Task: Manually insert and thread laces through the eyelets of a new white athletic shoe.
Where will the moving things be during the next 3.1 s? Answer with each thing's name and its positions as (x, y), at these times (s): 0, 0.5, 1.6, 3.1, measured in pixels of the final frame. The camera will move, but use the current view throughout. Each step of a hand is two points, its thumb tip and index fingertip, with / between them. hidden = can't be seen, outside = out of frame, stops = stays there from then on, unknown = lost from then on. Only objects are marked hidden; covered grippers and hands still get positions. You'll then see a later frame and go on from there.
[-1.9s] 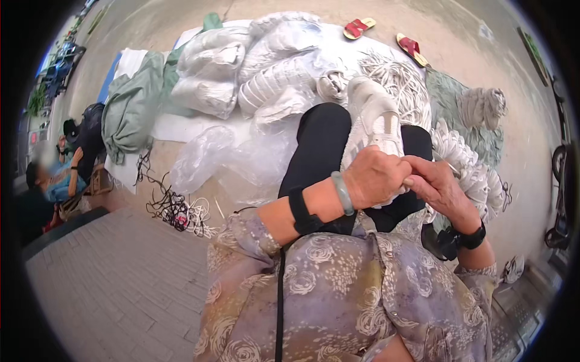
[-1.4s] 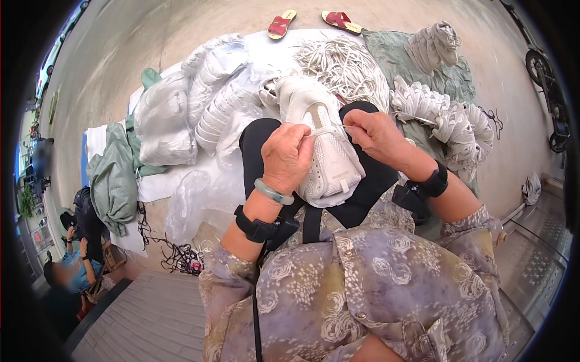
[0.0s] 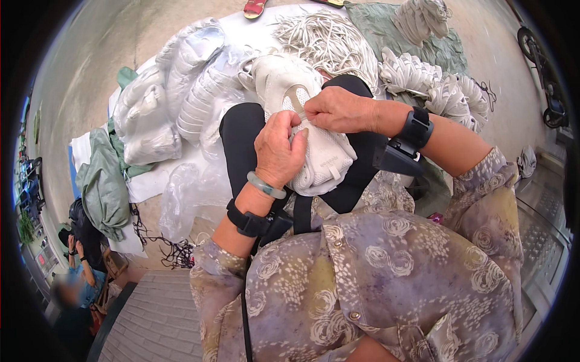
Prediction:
left hand: (301, 132)/(296, 121) (296, 124)/(289, 120) (305, 128)/(300, 127) (306, 171)/(296, 126)
right hand: (314, 120)/(320, 120) (322, 117)/(324, 113) (318, 125)/(313, 120) (323, 133)/(343, 125)

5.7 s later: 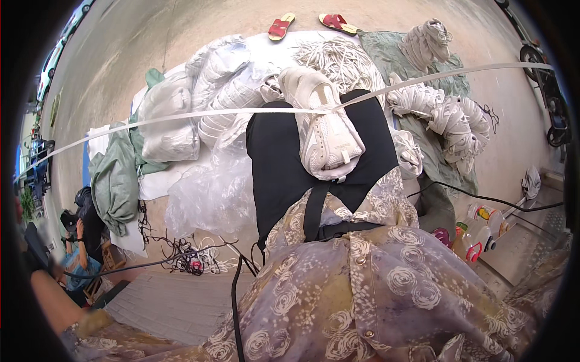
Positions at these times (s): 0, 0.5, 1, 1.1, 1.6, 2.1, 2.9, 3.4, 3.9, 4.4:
flat white shoelace: hidden hidden (324, 115) (331, 108) (332, 110) (346, 113) (329, 110) (329, 110) (317, 114) (314, 113)

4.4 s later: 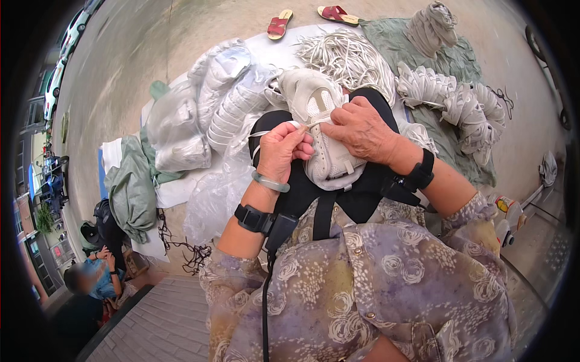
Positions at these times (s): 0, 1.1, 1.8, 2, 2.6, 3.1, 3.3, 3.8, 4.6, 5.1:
flat white shoelace: (313, 120) (307, 111) (304, 111) (304, 112) (300, 112) (301, 112) (301, 113) (310, 115) (310, 137) (338, 121)
left hand: (299, 127)/(304, 131) (311, 121)/(309, 121) (318, 144)/(300, 123) (310, 142)/(298, 134) (305, 135)/(293, 133) (302, 136)/(295, 135) (303, 138)/(297, 134) (308, 134)/(308, 129) (308, 133)/(316, 132) (310, 135)/(304, 126)
right hand: (338, 135)/(329, 130) (338, 129)/(324, 120) (324, 124)/(319, 116) (322, 129)/(319, 118) (318, 136)/(316, 119) (317, 139)/(318, 123) (319, 137)/(319, 121) (323, 133)/(324, 119) (320, 138)/(324, 138) (467, 175)/(469, 178)

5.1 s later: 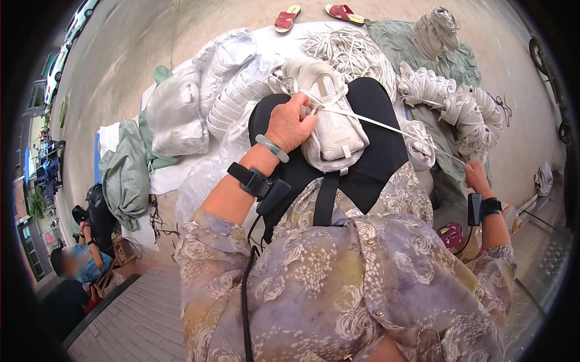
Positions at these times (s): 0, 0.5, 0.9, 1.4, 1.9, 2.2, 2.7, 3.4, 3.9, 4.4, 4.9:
flat white shoelace: (335, 109) (332, 108) (329, 107) (325, 108) (331, 116) (335, 116) (321, 102) (339, 105) (343, 107) (347, 112) (358, 113)
left hand: (309, 118)/(303, 109) (310, 106)/(307, 85) (301, 104)/(305, 98) (283, 97)/(283, 98) (309, 111)/(306, 108) (316, 119)/(307, 107) (329, 109)/(292, 79) (341, 109)/(305, 72) (334, 108)/(318, 68) (331, 110)/(324, 80) (339, 100)/(336, 98)
right hand: (461, 168)/(463, 172) (401, 129)/(407, 134) (361, 116)/(359, 105) (367, 129)/(371, 132) (432, 188)/(433, 190) (421, 169)/(419, 162) (333, 138)/(332, 90) (351, 115)/(353, 102) (354, 110)/(353, 103) (354, 111)/(350, 111) (350, 101)/(345, 102)

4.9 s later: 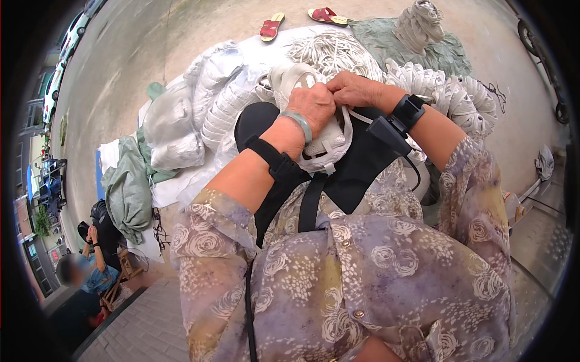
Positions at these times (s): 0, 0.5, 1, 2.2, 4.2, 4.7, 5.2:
flat white shoelace: (343, 113) (314, 106) (306, 109) (312, 91) (363, 122) (385, 134) (370, 141)
left hand: (323, 102)/(320, 100) (199, 167)/(197, 178) (85, 207)/(86, 187) (311, 95)/(318, 95) (332, 140)/(343, 132) (371, 163)/(367, 159) (357, 153)/(346, 154)
right hand: (333, 102)/(330, 103) (339, 111)/(337, 97) (341, 106)/(336, 91) (317, 91)/(309, 91) unknown

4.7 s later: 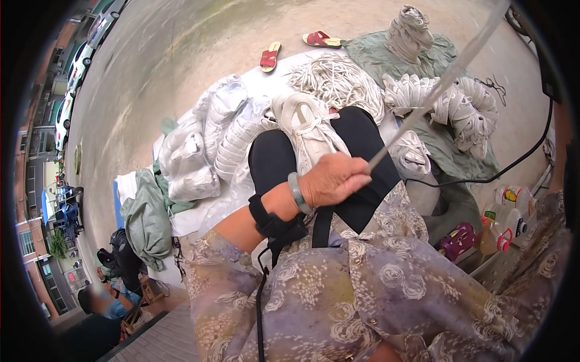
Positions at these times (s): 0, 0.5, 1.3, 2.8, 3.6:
flat white shoelace: (379, 157) (368, 165) (353, 169) (306, 147) (309, 145)
left hand: (368, 187)/(364, 184) (357, 178)/(347, 180) (351, 180)/(339, 182) (358, 179)/(360, 175) (359, 182)/(357, 181)

